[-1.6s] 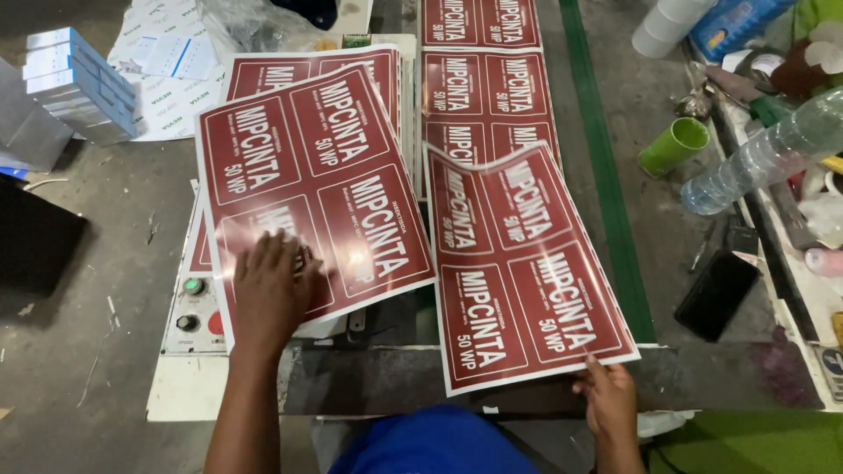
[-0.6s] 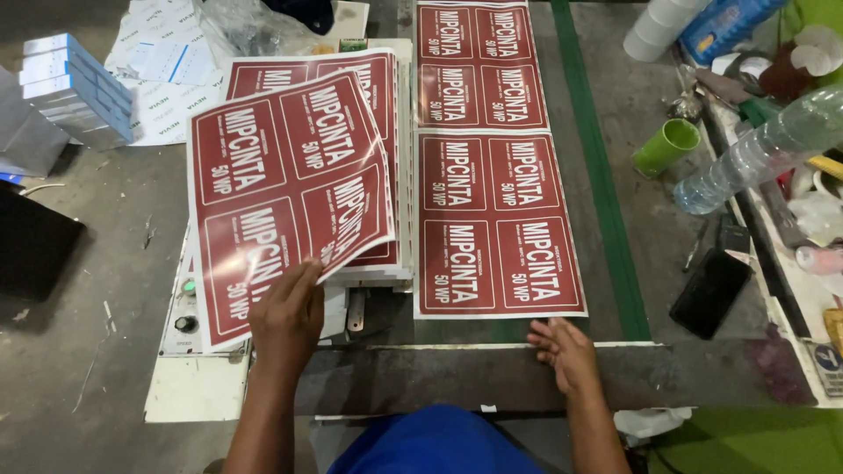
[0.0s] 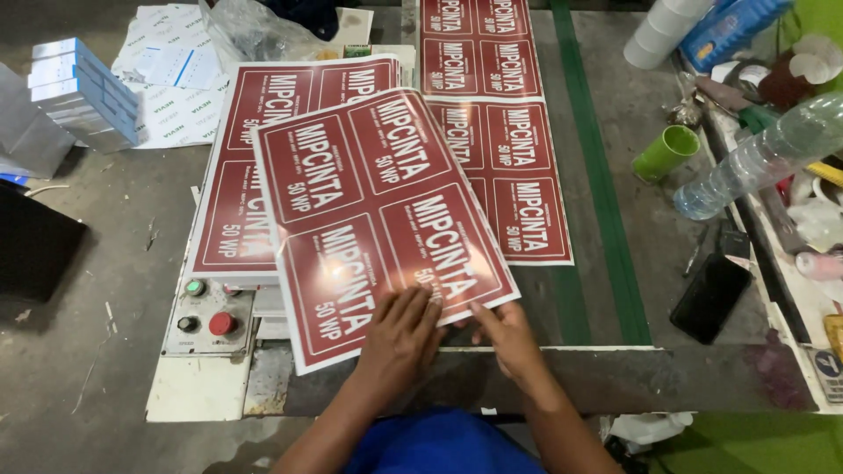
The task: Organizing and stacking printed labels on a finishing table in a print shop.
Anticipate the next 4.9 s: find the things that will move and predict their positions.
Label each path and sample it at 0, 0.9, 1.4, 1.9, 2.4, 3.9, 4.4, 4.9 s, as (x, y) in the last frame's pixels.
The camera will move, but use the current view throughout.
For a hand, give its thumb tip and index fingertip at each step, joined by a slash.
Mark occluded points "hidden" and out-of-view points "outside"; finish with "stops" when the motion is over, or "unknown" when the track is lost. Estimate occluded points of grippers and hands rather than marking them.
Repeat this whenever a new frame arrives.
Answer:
red MIPCINTA label sheet: (375, 221) (514, 273) (503, 253) (487, 20) stops
red MIPCINTA label sheet: (257, 165) (306, 159) (312, 169) (342, 203) (413, 220) (503, 237) (491, 29) (491, 29)
red MIPCINTA label sheet: hidden hidden hidden (255, 161) (255, 161) (319, 171) (347, 180) (411, 240)
left hand: (434, 324)/(435, 297) (344, 263)/(347, 251) (352, 261)/(348, 253) (393, 297)/(390, 286) (420, 307)/(418, 285) (326, 256)/(323, 251) (393, 276)/(398, 261) (437, 327)/(436, 300)
right hand: (472, 306)/(466, 294) (587, 370)/(582, 364) (561, 345)/(558, 338) (532, 331)/(526, 321) (503, 311)/(499, 301) (568, 321)/(563, 319) (511, 316)/(506, 302) (512, 315)/(507, 308)

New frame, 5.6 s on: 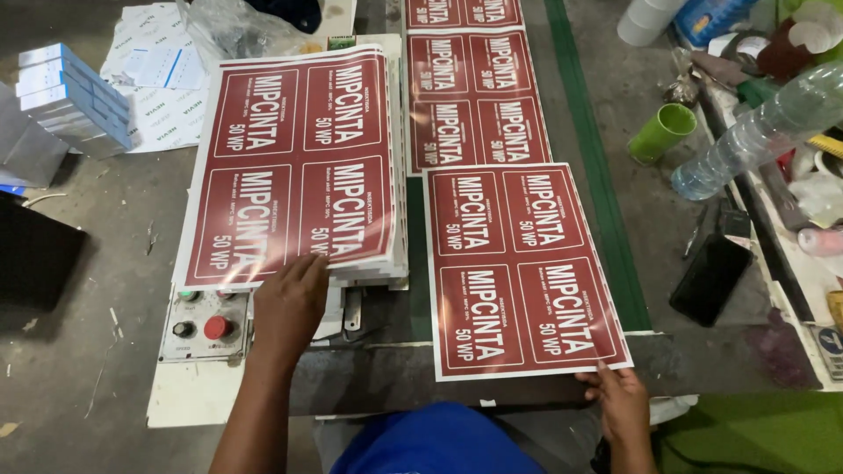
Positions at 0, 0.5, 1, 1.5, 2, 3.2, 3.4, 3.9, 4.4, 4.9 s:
red MIPCINTA label sheet: (519, 266) (492, 236) (456, 35) (456, 35) (456, 35) (456, 35) (456, 35) (456, 35) (456, 35) hidden
red MIPCINTA label sheet: (295, 163) (298, 182) (344, 212) (426, 228) (520, 260) (461, 31) stops
red MIPCINTA label sheet: hidden hidden (203, 175) (203, 175) (203, 175) (290, 200) (321, 233) (403, 256) (513, 257) (488, 259)
red MIPCINTA label sheet: hidden hidden hidden hidden hidden (223, 173) (223, 173) (223, 173) (223, 173) (281, 169)
left hand: (324, 271)/(322, 259) (335, 270)/(330, 261) (416, 301)/(413, 288) (381, 277)/(374, 260) (348, 274)/(338, 256) (364, 286)/(363, 276) (428, 313)/(426, 295) (363, 277)/(357, 261) (341, 277)/(331, 262) (318, 260)/(312, 254)
right hand: (603, 363)/(599, 353) (565, 319)/(562, 313) (507, 314)/(501, 300) (529, 316)/(522, 306) (595, 358)/(589, 351) (536, 320)/(528, 310) (485, 317)/(476, 301) (532, 318)/(528, 314) (595, 358)/(589, 357) (570, 350)/(565, 347)

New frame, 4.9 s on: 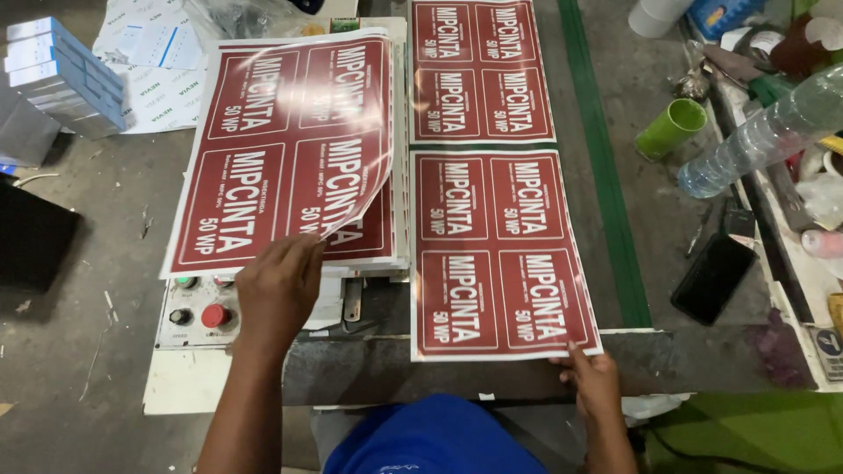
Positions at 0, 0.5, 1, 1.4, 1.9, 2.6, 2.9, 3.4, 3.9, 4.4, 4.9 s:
red MIPCINTA label sheet: (498, 248) (461, 32) (461, 32) (461, 32) (461, 32) (461, 32) (461, 32) (461, 32) (461, 32) hidden hidden
red MIPCINTA label sheet: (287, 147) (305, 188) (380, 223) (465, 241) (518, 260) (479, 80) stops
red MIPCINTA label sheet: hidden (216, 152) (216, 152) (216, 152) (297, 144) (293, 176) (297, 200) (355, 235) (482, 245) (511, 262) (500, 225)
red MIPCINTA label sheet: hidden hidden hidden hidden hidden (209, 150) (209, 150) (209, 150) (209, 150) (209, 150) (293, 154)
left hand: (322, 245)/(315, 239) (372, 282)/(370, 275) (452, 321)/(442, 289) (354, 269)/(339, 235) (328, 240)/(325, 236) (348, 256)/(342, 252) (391, 284)/(387, 278) (407, 291)/(397, 269) (342, 266)/(331, 241) (338, 253)/(331, 234) (336, 255)/(333, 242)
right hand: (571, 344)/(565, 340) (552, 320)/(547, 311) (489, 307)/(481, 297) (563, 332)/(557, 322) (595, 365)/(592, 357) (561, 320)/(554, 315) (531, 320)/(523, 309) (490, 306)/(479, 298) (580, 345)/(574, 335) (587, 362)/(582, 356) (557, 302)/(552, 301)

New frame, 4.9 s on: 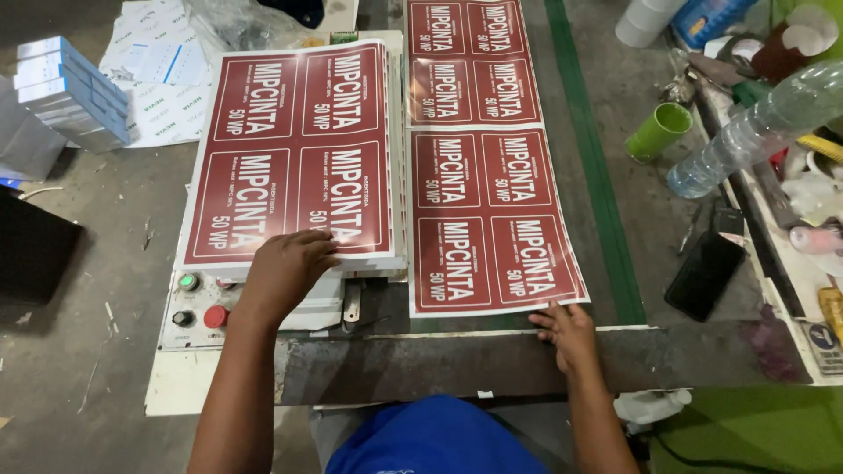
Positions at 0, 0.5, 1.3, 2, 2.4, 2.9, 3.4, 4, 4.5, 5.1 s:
red MIPCINTA label sheet: (490, 217) outside outside outside outside outside outside outside outside hidden
red MIPCINTA label sheet: (295, 150) (297, 163) (429, 322) (518, 263) (496, 206) outside stops
red MIPCINTA label sheet: hidden hidden (286, 164) (286, 164) (295, 142) (299, 146) (398, 196) (519, 227) (501, 211) outside
red MIPCINTA label sheet: hidden hidden hidden hidden hidden (234, 57) (234, 57) (298, 147) (297, 148) (295, 155)
left hand: (336, 258)/(333, 245) (320, 234)/(315, 233) (404, 311)/(399, 297) (338, 268)/(338, 255) (332, 265)/(329, 260) (351, 248)/(350, 243) (451, 308)/(447, 288) (351, 271)/(341, 246) (335, 255)/(330, 251) (360, 252)/(359, 247)
right hand: (554, 302)/(549, 302) (525, 320)/(522, 304) (518, 337)/(511, 328) (577, 360)/(574, 352) (544, 296)/(540, 289) (508, 290)/(502, 281) (474, 282)/(466, 277) (568, 335)/(564, 328) (553, 319)/(550, 311) (521, 300)/(516, 291)

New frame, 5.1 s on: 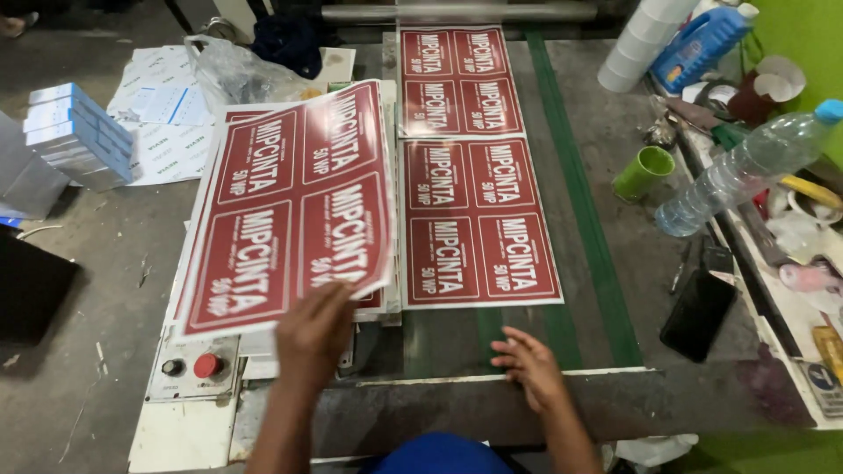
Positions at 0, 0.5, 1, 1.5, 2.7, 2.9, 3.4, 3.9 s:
red MIPCINTA label sheet: (290, 208) (377, 244) (488, 272) (489, 286) (462, 135) stops
red MIPCINTA label sheet: hidden (240, 200) (240, 200) (292, 199) (397, 258) (450, 269) (503, 291) (487, 272)
left hand: (352, 296)/(351, 291) (445, 355)/(441, 326) (346, 317)/(337, 297) (327, 295)/(322, 287) (410, 334)/(403, 321) (357, 309)/(346, 291) (341, 307)/(336, 293) (335, 284)/(329, 282)
right hand: (514, 340)/(510, 329) (479, 330)/(469, 324) (574, 364)/(570, 359) (572, 387)/(565, 381) (499, 344)/(490, 341) (539, 357)/(532, 354) (580, 387)/(575, 381) (554, 362)/(551, 356)

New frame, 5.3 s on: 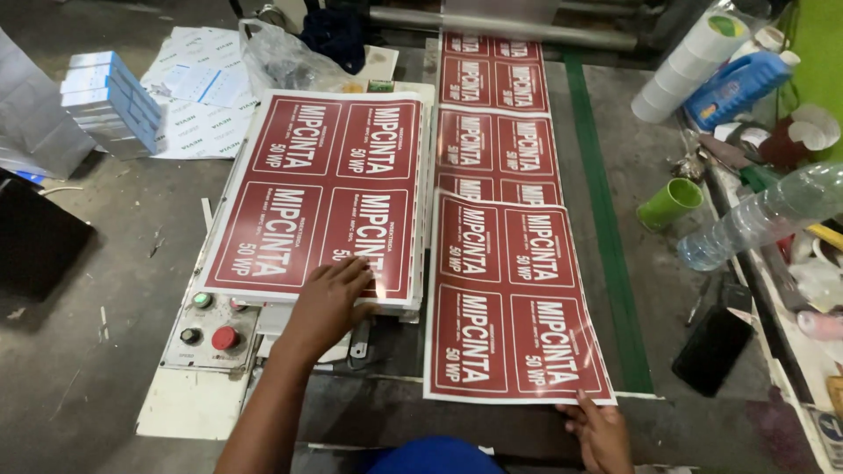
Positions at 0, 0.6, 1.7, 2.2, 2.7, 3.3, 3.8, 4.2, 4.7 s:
red MIPCINTA label sheet: (508, 292) (506, 310) (539, 152) stops
red MIPCINTA label sheet: (323, 187) (326, 185) (417, 251) (497, 285) (526, 312) (514, 275) (552, 223) stops
red MIPCINTA label sheet: hidden hidden (363, 186) (363, 186) (388, 180) (378, 192) (420, 229) (444, 262) (522, 302)
left hand: (376, 307)/(371, 273) (359, 270)/(352, 268) (484, 373)/(481, 344) (383, 311)/(372, 274) (356, 280)/(358, 273) (340, 260)/(337, 257) (437, 333)/(438, 315) (469, 362)/(463, 340) (363, 309)/(362, 291)
right hand: (582, 391)/(577, 386) (574, 421)/(570, 416) (496, 353)/(483, 345) (569, 391)/(564, 382) (599, 427)/(595, 424) (570, 373)/(567, 370) (521, 367)/(518, 348) (513, 359)/(506, 351) (590, 408)/(587, 399)

